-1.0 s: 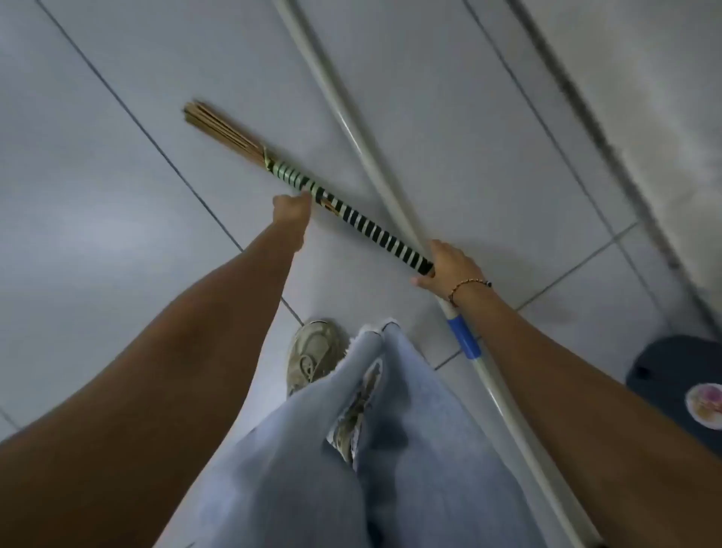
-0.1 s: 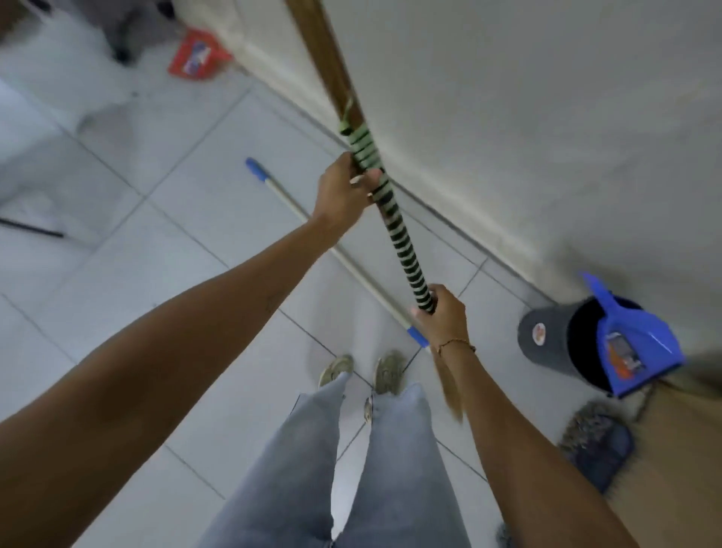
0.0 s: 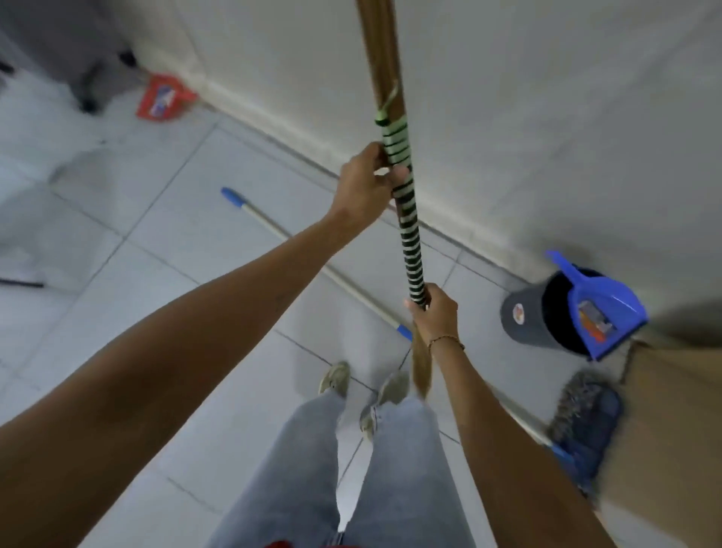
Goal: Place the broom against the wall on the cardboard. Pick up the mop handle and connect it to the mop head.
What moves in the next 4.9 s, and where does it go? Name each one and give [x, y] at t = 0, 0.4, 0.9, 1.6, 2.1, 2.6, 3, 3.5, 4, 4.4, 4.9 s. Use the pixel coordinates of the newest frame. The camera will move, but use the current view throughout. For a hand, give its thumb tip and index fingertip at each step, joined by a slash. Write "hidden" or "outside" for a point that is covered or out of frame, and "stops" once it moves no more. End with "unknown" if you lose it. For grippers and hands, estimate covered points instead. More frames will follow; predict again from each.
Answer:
stick broom with green and black striped wrap: [410, 232] [686, 398] outside outside outside outside stops
left hand: [401, 175]/[394, 165] outside outside outside outside outside outside outside outside outside outside
right hand: [406, 302]/[413, 295] [614, 477]/[615, 475] outside outside outside outside outside outside outside outside outside

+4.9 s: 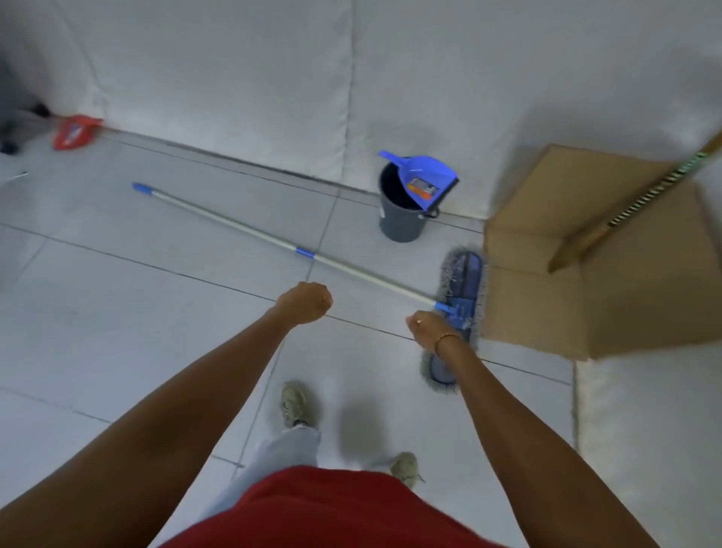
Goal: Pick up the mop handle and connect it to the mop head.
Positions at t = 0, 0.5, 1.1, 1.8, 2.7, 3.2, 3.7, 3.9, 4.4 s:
flat blue mop with long white handle: [305, 253] [305, 253] [305, 253] [308, 256] [358, 144] [408, 123] [474, 145] [529, 150] [619, 137]
left hand: [317, 302]/[316, 311] [249, 208]/[254, 219] [248, 185]/[256, 190] [278, 242]/[279, 243] [333, 80]/[334, 68] [411, 38]/[422, 15] [515, 58]/[537, 32] [594, 62]/[618, 41] [713, 34]/[715, 33]
right hand: [409, 319]/[410, 329] [318, 222]/[322, 233] [327, 193]/[329, 204] [322, 257]/[324, 258] [369, 178]/[370, 174] [399, 164]/[402, 162] [448, 178]/[459, 177] [493, 185]/[501, 188] [580, 173]/[583, 176]

